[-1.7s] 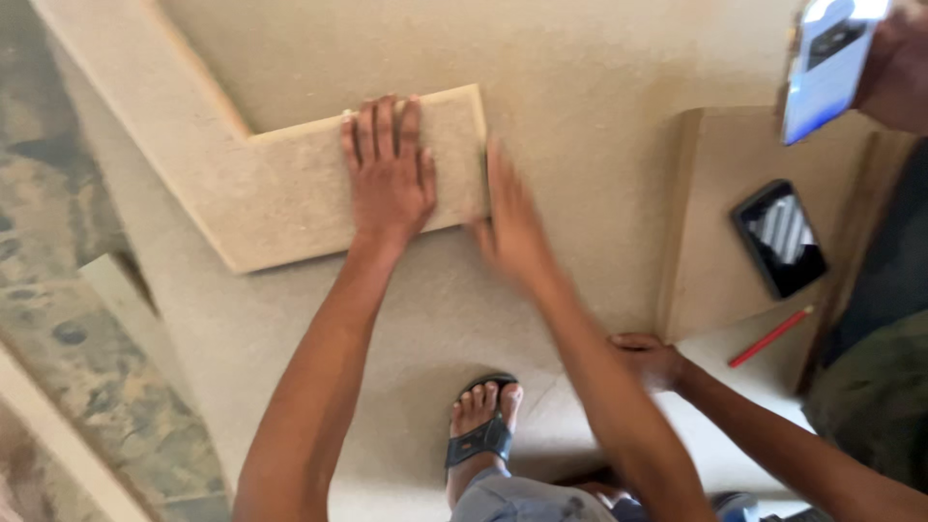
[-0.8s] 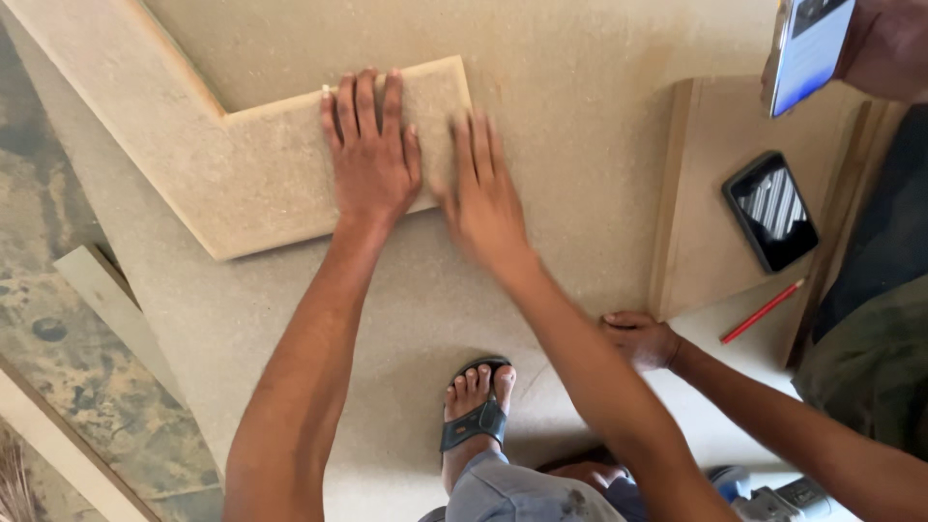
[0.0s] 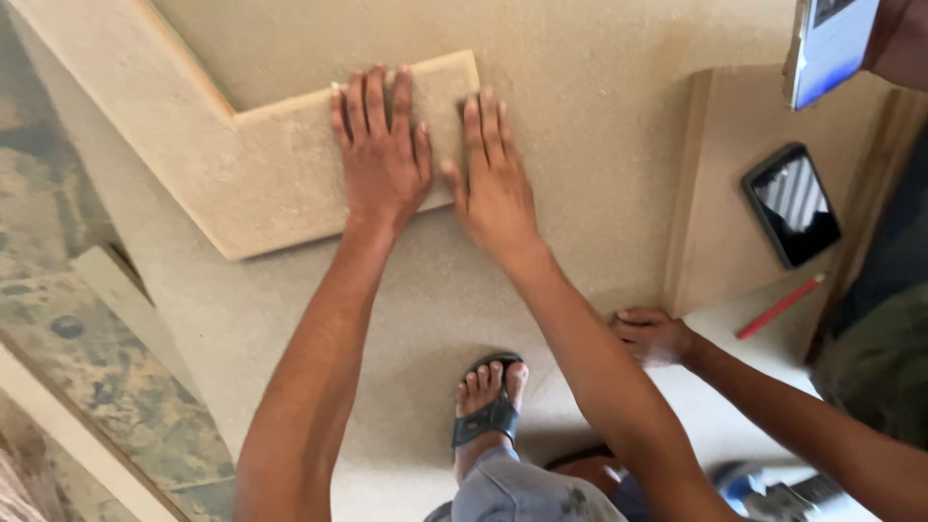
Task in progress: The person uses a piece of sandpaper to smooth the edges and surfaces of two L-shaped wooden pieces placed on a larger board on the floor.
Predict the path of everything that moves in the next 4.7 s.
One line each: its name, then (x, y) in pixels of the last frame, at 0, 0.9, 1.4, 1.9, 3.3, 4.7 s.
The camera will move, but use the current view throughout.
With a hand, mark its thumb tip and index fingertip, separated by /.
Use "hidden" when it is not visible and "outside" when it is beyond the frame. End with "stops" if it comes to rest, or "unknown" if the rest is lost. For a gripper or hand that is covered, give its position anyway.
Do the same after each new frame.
small folded brown sandpaper: (474, 110) (496, 157) (481, 125) (480, 121) (475, 121) (467, 42)
right hand: (446, 171)/(474, 109) (465, 204)/(500, 136) (460, 184)/(492, 118) (450, 182)/(483, 110) (449, 179)/(483, 113) (440, 109)/(475, 32)

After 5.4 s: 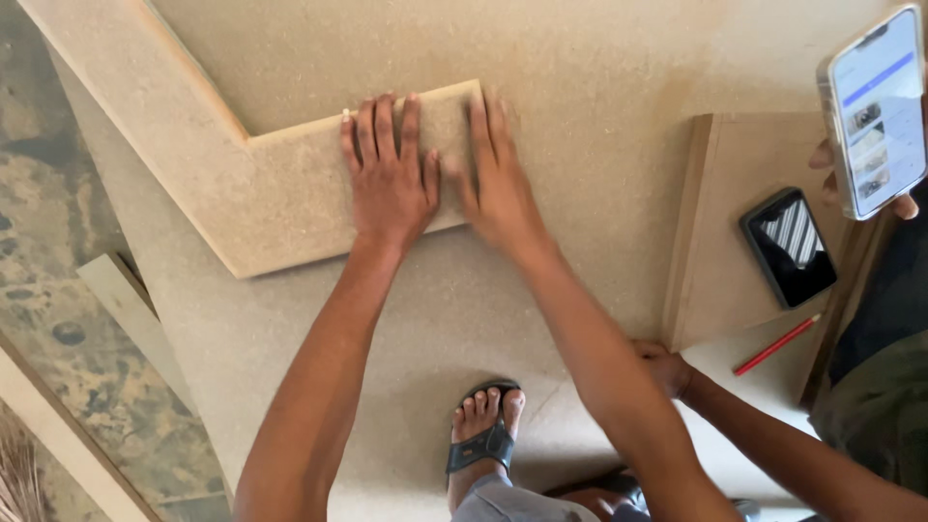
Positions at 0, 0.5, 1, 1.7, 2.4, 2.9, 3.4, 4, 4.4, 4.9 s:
L-shaped wooden piece: (241, 188) (231, 198) (314, 151) (320, 139) (313, 89) (315, 84) (315, 78) (309, 75) stops
small folded brown sandpaper: (477, 107) (476, 103) (525, 204) (411, 238) (381, 124) (371, 106) (380, 106) (402, 164) (421, 193) (434, 229)
left hand: (434, 152)/(411, 99) (433, 155)/(405, 101) (411, 270)/(421, 218) (368, 210)/(340, 160) (364, 167)/(336, 117) (367, 164)/(338, 112) (369, 160)/(341, 109) (366, 160)/(335, 105) (367, 157)/(337, 103) (362, 152)/(335, 98)
right hand: (448, 164)/(480, 102) (479, 143)/(486, 91) (536, 227)/(532, 187) (399, 276)/(401, 221) (377, 168)/(372, 113) (389, 154)/(369, 103) (411, 159)/(379, 101) (412, 193)/(398, 141) (409, 231)/(411, 169) (422, 277)/(430, 218)

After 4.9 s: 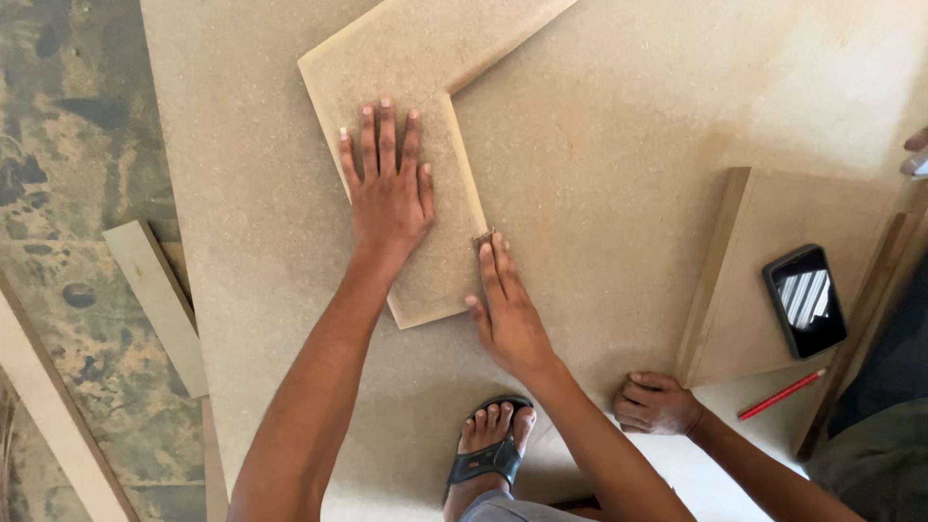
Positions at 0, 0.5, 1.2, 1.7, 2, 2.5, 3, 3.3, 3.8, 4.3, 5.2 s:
L-shaped wooden piece: (397, 84) (398, 85) (403, 86) (389, 81) (391, 62) (410, 98) (403, 73) (396, 63) (396, 72) (392, 104) (388, 95)
small folded brown sandpaper: (484, 245) (492, 258) (474, 190) (466, 186) (478, 230) (479, 225) (485, 252) (482, 225) (486, 274) (474, 215) (491, 258)
left hand: (427, 165)/(413, 113) (425, 165)/(413, 114) (423, 165)/(412, 111) (416, 161)/(404, 108) (412, 141)/(403, 88) (440, 266)/(425, 222) (435, 243)/(419, 198) (433, 238)/(417, 191) stops
right hand: (465, 289)/(483, 234) (469, 308)/(492, 251) (448, 238)/(477, 182) (449, 236)/(470, 178) (458, 281)/(480, 221) (462, 276)/(487, 221) (460, 296)/(487, 242) (465, 283)/(490, 229) (465, 311)/(486, 261) (463, 273)/(479, 226) (487, 296)/(494, 251)

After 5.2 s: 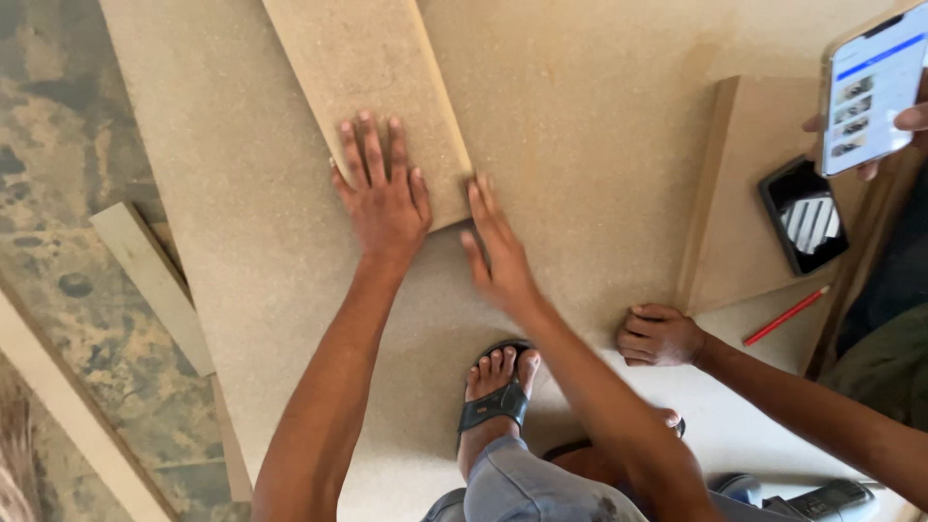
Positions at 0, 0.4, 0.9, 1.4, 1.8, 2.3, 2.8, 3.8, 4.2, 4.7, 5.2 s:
L-shaped wooden piece: (348, 17) outside outside outside outside outside outside (340, 0) (345, 5) (346, 2) outside
small folded brown sandpaper: (476, 188) (462, 166) (436, 96) outside outside (419, 48) (448, 134) (466, 171) (470, 177) (516, 197) (474, 194)
right hand: (476, 229)/(476, 180) (450, 220)/(459, 156) (429, 159)/(442, 93) (394, 80)/(406, 1) (389, 73)/(398, 1) (421, 130)/(427, 46) (444, 206)/(450, 133) (455, 224)/(464, 170) (462, 233)/(470, 180) (520, 232)/(523, 193) (460, 242)/(465, 192)

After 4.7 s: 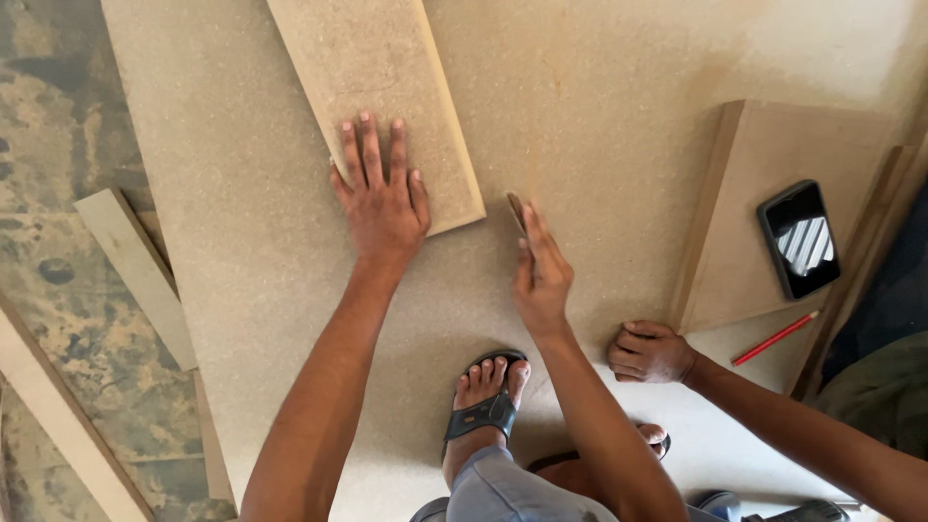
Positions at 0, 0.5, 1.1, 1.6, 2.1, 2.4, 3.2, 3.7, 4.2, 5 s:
L-shaped wooden piece: (357, 15) outside outside outside outside outside outside outside stops
small folded brown sandpaper: (518, 212) (477, 208) (488, 202) (477, 190) (480, 182) outside outside (409, 24) outside (412, 3)
right hand: (520, 247)/(525, 209) (460, 254)/(468, 205) (497, 235)/(502, 191) (463, 243)/(481, 182) (462, 245)/(482, 176) (393, 65)/outside (401, 45)/outside (447, 85)/(408, 26) (429, 26)/outside (457, 70)/outside

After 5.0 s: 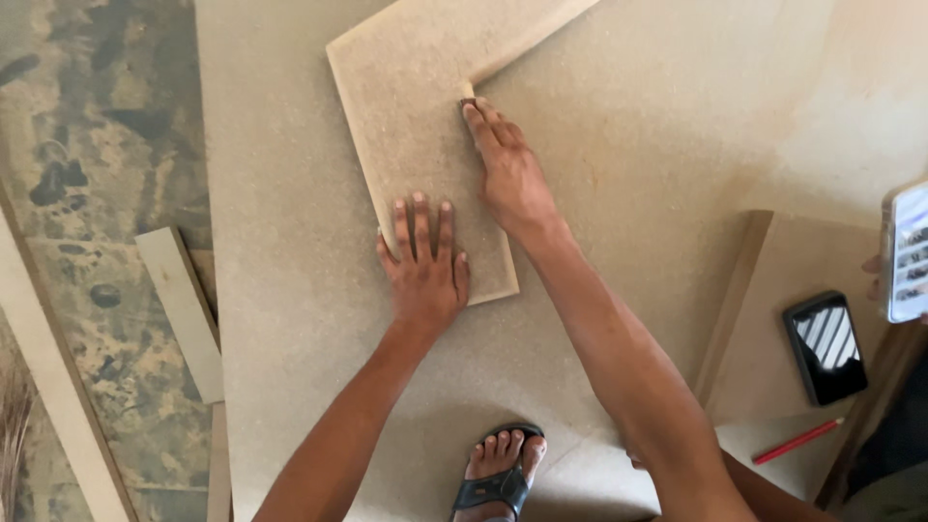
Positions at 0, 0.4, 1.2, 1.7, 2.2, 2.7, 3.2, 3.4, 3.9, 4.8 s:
L-shaped wooden piece: (418, 73) (415, 66) (421, 77) (424, 79) (424, 89) (419, 102) (418, 92) (422, 79) (415, 69) (419, 76)
small folded brown sandpaper: (470, 107) (465, 97) (503, 225) (511, 246) (503, 263) (482, 166) (468, 109) (498, 235) (487, 185) (470, 114)
right hand: (499, 162)/(473, 106) (491, 154)/(467, 94) (490, 259)/(505, 205) (492, 293)/(511, 238) (480, 303)/(500, 251) (467, 217)/(482, 163) (450, 160)/(465, 108) (479, 282)/(494, 230) (479, 246)/(493, 183) (452, 174)/(472, 116)

